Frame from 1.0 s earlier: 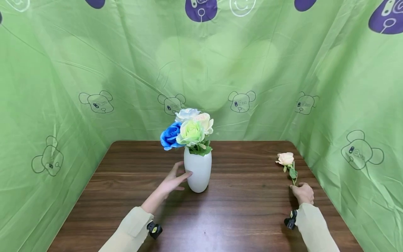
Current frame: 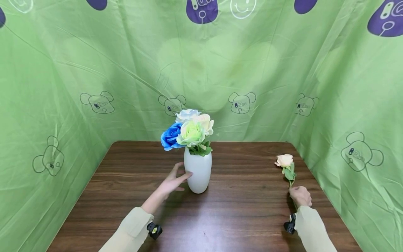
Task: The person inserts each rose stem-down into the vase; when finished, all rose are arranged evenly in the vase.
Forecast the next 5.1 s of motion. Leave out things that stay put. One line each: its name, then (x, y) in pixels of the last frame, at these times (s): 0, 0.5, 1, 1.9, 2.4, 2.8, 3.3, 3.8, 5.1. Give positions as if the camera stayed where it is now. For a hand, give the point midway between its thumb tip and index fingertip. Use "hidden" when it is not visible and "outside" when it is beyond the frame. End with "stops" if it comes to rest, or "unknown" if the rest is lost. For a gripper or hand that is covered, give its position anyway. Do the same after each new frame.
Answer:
peach rose with green stem: (289, 174) (280, 171) (268, 155) (269, 115) (255, 98) (218, 108) (209, 127) (219, 129) (208, 133)
right hand: (294, 193) (281, 185) (267, 173) (253, 135) (237, 119) (213, 133) (206, 147) (210, 139) (209, 142)

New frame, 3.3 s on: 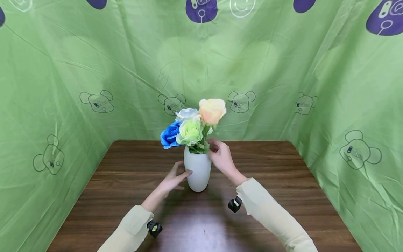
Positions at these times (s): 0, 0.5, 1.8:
peach rose with green stem: (208, 126) (218, 128) (208, 131)
right hand: (205, 146) (210, 137) (208, 140)

